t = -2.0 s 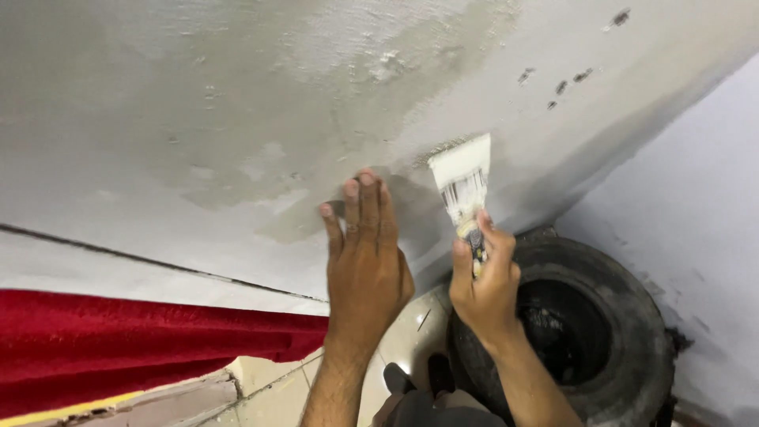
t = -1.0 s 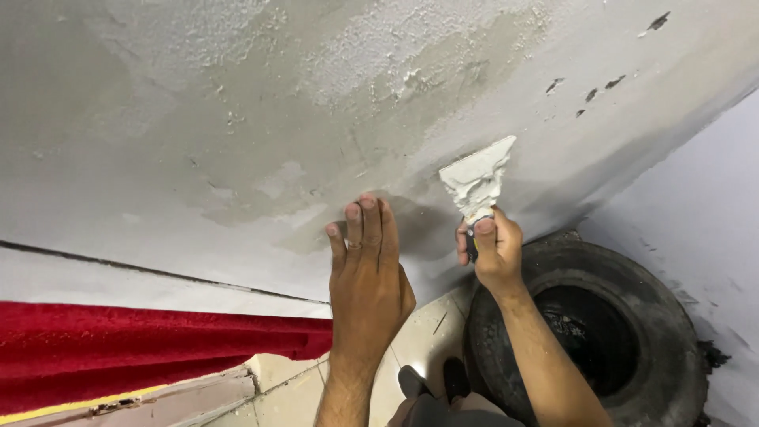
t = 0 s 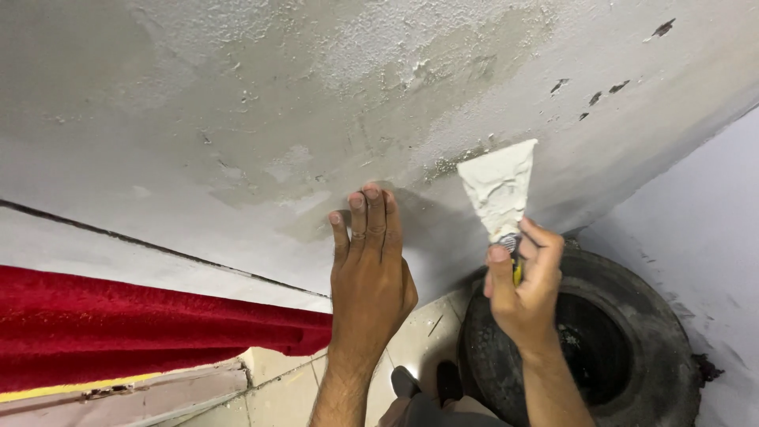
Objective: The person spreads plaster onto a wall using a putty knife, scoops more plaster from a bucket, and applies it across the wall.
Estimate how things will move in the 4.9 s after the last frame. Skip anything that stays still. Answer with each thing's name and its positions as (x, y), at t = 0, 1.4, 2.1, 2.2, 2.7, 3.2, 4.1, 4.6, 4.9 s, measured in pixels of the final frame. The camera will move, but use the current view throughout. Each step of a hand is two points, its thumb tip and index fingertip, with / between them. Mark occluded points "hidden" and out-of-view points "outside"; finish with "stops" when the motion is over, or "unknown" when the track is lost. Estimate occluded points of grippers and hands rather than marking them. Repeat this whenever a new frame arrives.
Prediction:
putty knife with black and yellow handle: (504, 221) (485, 234) (491, 209) (469, 198) (504, 212) (507, 199) (463, 256) (478, 222) (483, 254)
left hand: (381, 255)/(381, 197) (392, 249)/(390, 194) (395, 248)/(388, 195) (394, 249)/(390, 194) (395, 247)/(392, 194) (400, 248)/(389, 196) (395, 249)/(394, 192) (394, 255)/(404, 197) (409, 263)/(409, 206)
right hand: (490, 249)/(515, 222) (472, 258)/(491, 246) (474, 236)/(485, 237) (455, 224)/(470, 219) (493, 242)/(507, 238) (504, 235)/(517, 228) (458, 273)/(470, 265) (476, 250)/(486, 243) (474, 283)/(501, 268)

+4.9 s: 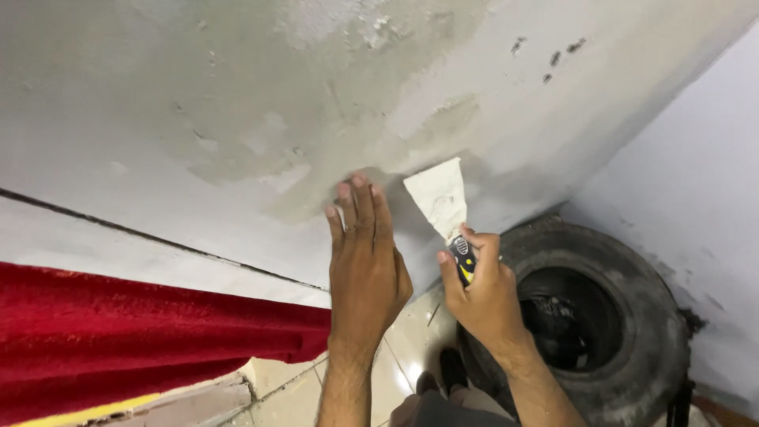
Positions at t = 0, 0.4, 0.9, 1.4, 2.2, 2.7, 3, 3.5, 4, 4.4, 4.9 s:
putty knife with black and yellow handle: (449, 228) (480, 270) (549, 344) outside outside outside outside outside outside outside outside
left hand: (379, 245)/(368, 189) (430, 305)/(403, 255) (496, 372)/(479, 320) outside/(625, 413) outside outside/(678, 377) (662, 406)/(642, 394) (663, 406)/(649, 397) stops
right hand: (444, 256)/(468, 238) (475, 303)/(506, 277) (540, 377)/(575, 371) outside outside outside outside outside outside outside outside

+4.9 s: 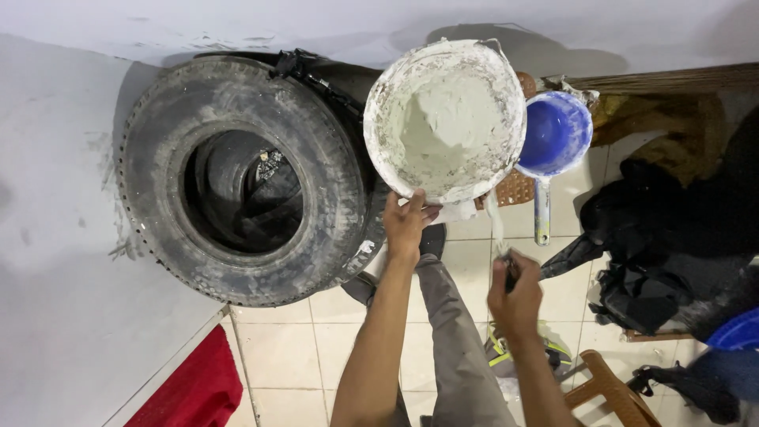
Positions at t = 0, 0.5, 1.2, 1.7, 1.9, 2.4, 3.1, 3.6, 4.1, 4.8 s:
putty knife with black and yellow handle: (498, 231) (507, 202) (474, 173) (469, 143) (468, 139) (464, 161) (479, 149) (469, 145) (461, 156) (453, 157)
right hand: (497, 264)/(514, 255) (520, 221)/(521, 222) (483, 199)/(480, 204) (469, 155)/(482, 153) (473, 153)/(485, 144) (469, 160)/(482, 164) (482, 147)/(493, 151) (468, 149)/(483, 162) (464, 153)/(473, 152) (457, 161)/(470, 166)

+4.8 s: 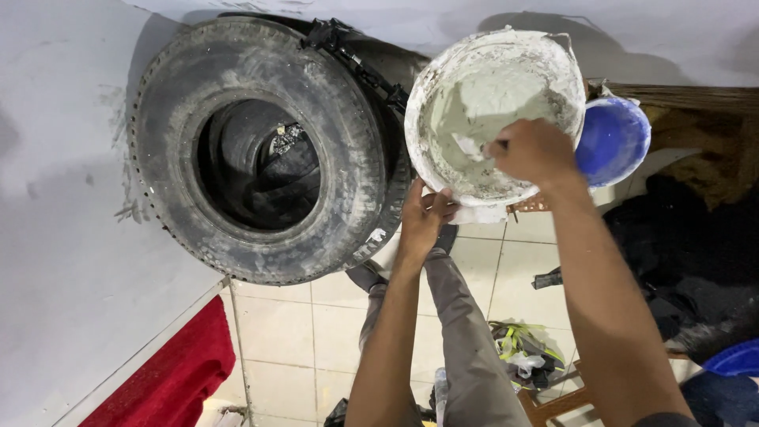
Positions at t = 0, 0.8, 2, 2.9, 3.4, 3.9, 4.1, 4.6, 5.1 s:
putty knife with black and yellow handle: (483, 149) (497, 138) outside outside hidden outside outside outside outside
left hand: (447, 190)/(439, 174) (449, 191)/(432, 175) outside outside unknown
right hand: (487, 153)/(498, 160) (522, 143)/(527, 156) outside outside unknown

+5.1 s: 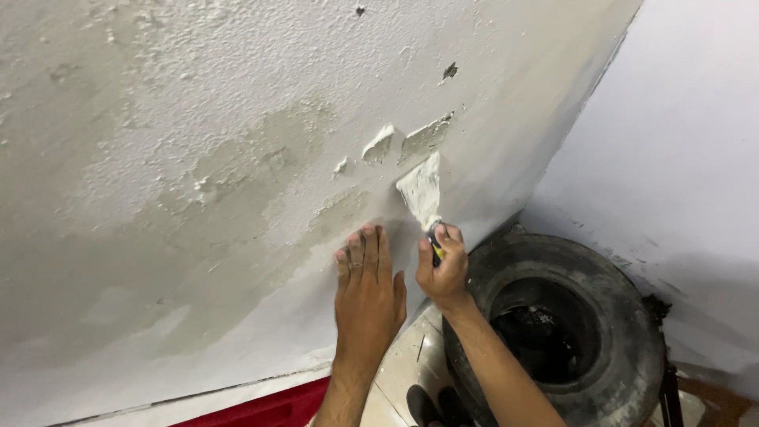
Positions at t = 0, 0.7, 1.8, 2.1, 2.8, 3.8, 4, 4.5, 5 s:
putty knife with black and yellow handle: (428, 215) (444, 196) (449, 207) (433, 204) (443, 168) (467, 151) (431, 157) (434, 169) (403, 144)
left hand: (398, 274)/(376, 232) (398, 269)/(375, 229) (375, 274)/(375, 229) (375, 276)/(375, 230) (377, 276)/(374, 230) (379, 276)/(372, 231) (379, 276)/(374, 232) (376, 275)/(372, 232) (388, 282)/(349, 245)
right hand: (425, 238)/(441, 229) (430, 222)/(438, 236) (431, 233)/(439, 247) (427, 230)/(437, 234) (435, 201)/(451, 195) (461, 189)/(473, 193) (424, 186)/(440, 184) (423, 195)/(443, 191) (399, 190)/(432, 181)

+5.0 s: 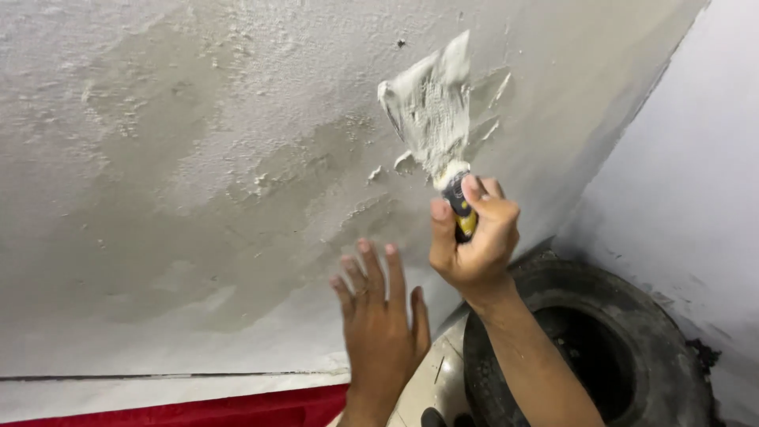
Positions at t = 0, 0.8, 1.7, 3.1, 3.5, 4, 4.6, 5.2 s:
putty knife with black and yellow handle: (444, 157) (413, 159) (464, 141) (508, 86) (474, 133) (451, 187) (438, 233) (459, 227)
left hand: (416, 290)/(383, 250) (394, 304)/(356, 266) (392, 308)/(353, 268) (408, 299)/(381, 254) (404, 298)/(373, 255) (405, 301)/(363, 255) (381, 320)/(340, 283) (383, 317)/(339, 280)
right hand: (436, 200)/(469, 193) (404, 190)/(433, 186) (473, 170)/(461, 178) (507, 130)/(527, 122) (470, 175)/(494, 165) (455, 222)/(476, 211) (445, 268)/(460, 252) (456, 265)/(472, 251)

